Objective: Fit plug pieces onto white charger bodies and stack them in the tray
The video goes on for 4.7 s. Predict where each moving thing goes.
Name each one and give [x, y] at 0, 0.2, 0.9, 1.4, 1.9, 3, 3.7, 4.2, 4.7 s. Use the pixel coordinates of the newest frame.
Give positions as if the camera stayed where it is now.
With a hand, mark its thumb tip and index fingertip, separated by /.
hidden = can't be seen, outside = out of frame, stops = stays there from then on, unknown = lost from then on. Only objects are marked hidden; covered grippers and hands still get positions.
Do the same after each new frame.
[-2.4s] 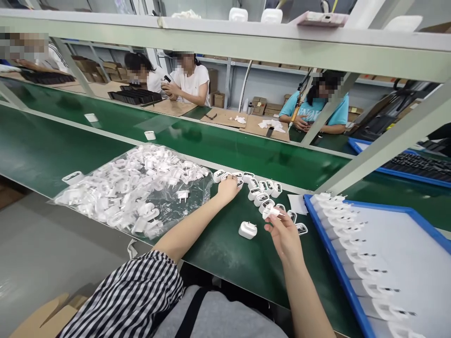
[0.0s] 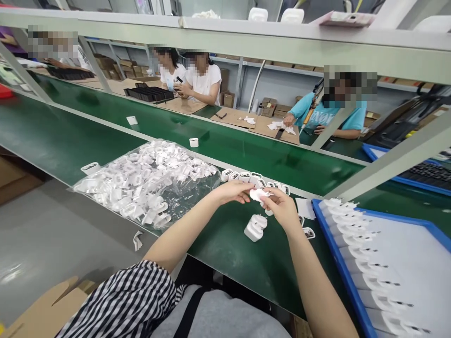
white charger body: [232, 177] [233, 174] [248, 206] [248, 204] [250, 203] [254, 214] stops
white plug piece: [258, 194] [268, 194] [256, 195] [251, 200] [251, 200] [255, 210] stops
white charger body: hidden hidden [226, 174] [226, 174] [226, 174] [226, 174] [226, 174] [236, 187] [239, 196]
white plug piece: hidden hidden hidden hidden hidden hidden [252, 187] [262, 187] [242, 193]
left hand: [252, 182]/[253, 189] [236, 180]/[234, 177] [246, 210]/[248, 201] [247, 207]/[250, 197] [248, 207]/[250, 197] [183, 176]/[182, 178] [245, 186]/[247, 180] [235, 189]/[238, 180] [242, 201]/[242, 191]
right hand: [260, 196]/[259, 189] [270, 195]/[271, 192] [257, 194]/[252, 191] [252, 201]/[252, 198] [253, 202]/[250, 199] [268, 212]/[259, 209] [253, 190]/[251, 187] [259, 189]/[259, 185] [244, 196]/[242, 194]

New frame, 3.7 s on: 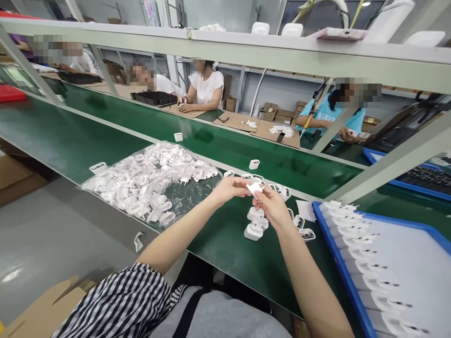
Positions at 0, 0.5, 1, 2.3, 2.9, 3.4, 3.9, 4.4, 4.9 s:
white charger body: [229, 175] [238, 189] [240, 198] [242, 201] stops
white plug piece: [254, 188] [264, 188] [244, 195] stops
white charger body: [254, 164] [254, 164] [254, 164] [290, 177] [233, 232] [230, 237] [235, 240] [238, 239] [248, 255]
white plug piece: hidden hidden hidden hidden [214, 197] [244, 233] [238, 238] [240, 238] [251, 252]
left hand: [247, 187]/[249, 181] [237, 191]/[239, 182] [244, 202]/[244, 193] [185, 183]/[187, 180] [214, 200]/[216, 196] [234, 241]/[239, 227] [237, 245]/[240, 234] [233, 254]/[230, 244] [209, 208]/[211, 206]
right hand: [255, 191]/[252, 188] [261, 190]/[261, 186] [246, 198]/[243, 196] [290, 177]/[289, 175] [242, 245]/[235, 229] [249, 237]/[241, 230] [240, 242]/[235, 234] [242, 246]/[237, 242] [254, 257]/[249, 250]

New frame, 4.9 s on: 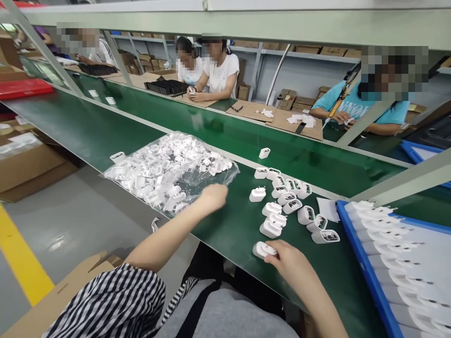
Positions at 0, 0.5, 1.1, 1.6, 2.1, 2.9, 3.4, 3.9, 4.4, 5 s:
white charger body: [263, 251] [282, 232] stops
white plug piece: [266, 248] [283, 230] stops
white charger body: [264, 153] [264, 153] [292, 156] [300, 162] [303, 171] [272, 260] [272, 262] [271, 263] [271, 238] [271, 237]
white plug piece: hidden hidden [326, 223] [308, 264] [324, 249] [271, 260] [272, 262] [270, 261] [270, 235] [272, 234]
white plug piece: hidden hidden [346, 234] [291, 244] [291, 244] [291, 244] [291, 244] [291, 244] [291, 242] [354, 297]
white charger body: [326, 237] [326, 237] [326, 237] [326, 237] [326, 237] [326, 237] [326, 237] [326, 237] [326, 237] [337, 238]
left hand: [222, 200]/[224, 198] [228, 165]/[228, 163] [289, 161]/[291, 153] [294, 169]/[295, 158] [289, 179]/[295, 168] [267, 264]/[270, 251] [268, 267]/[264, 261] [267, 267]/[264, 258] [267, 245]/[257, 214] [327, 238]/[328, 233]
right hand: [268, 252]/[263, 245] [295, 246]/[294, 233] [324, 222]/[322, 220] [314, 259]/[307, 248] [327, 255]/[327, 253] [274, 266]/[269, 249] [277, 269]/[268, 258] [276, 273]/[270, 255] [292, 248]/[289, 230] [359, 300]/[347, 280]

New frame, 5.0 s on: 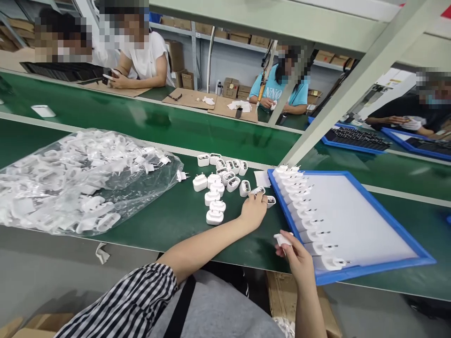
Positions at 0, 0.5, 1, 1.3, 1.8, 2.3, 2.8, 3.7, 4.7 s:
white plug piece: [283, 240] [293, 225] [277, 228] [283, 222] [269, 238] [276, 233] [254, 230] [264, 229] [226, 232]
white charger body: [269, 201] [274, 211] [260, 233] [261, 232] [255, 231] [253, 231] [248, 232] [260, 230] [221, 237]
left hand: [263, 203]/[264, 199] [270, 215]/[269, 208] [259, 239]/[260, 221] [259, 238]/[261, 222] [252, 237]/[256, 226] [253, 237]/[254, 223] [254, 236]/[255, 223] [254, 237]/[251, 233] [187, 193]/[184, 176]
right hand: [282, 241]/[276, 230] [296, 228]/[295, 221] [277, 226]/[280, 222] [275, 231]/[272, 235] [266, 245]/[267, 225] [275, 234]/[272, 217] [259, 232]/[257, 229] [259, 233]/[251, 228] [224, 239]/[221, 230]

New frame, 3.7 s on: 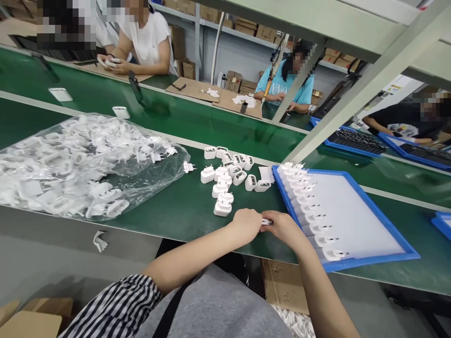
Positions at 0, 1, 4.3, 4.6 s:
white plug piece: [266, 222] [230, 224] hidden hidden
white charger body: [264, 223] [227, 227] hidden hidden
left hand: [259, 229]/[255, 225] [194, 184]/[191, 168] [345, 246]/[344, 228] [346, 253]/[344, 234]
right hand: [263, 225]/[256, 221] [230, 229]/[227, 221] unknown

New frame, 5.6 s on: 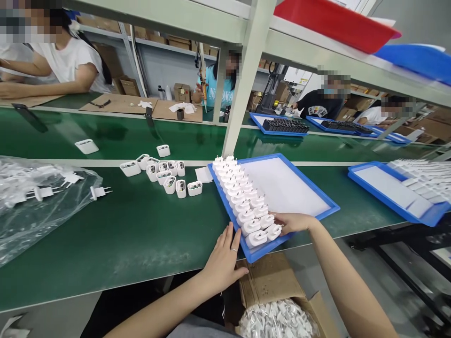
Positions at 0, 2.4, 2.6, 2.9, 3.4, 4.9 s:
left hand: [244, 267]/[238, 229] [129, 209]/[125, 191] [143, 227]/[149, 204] unknown

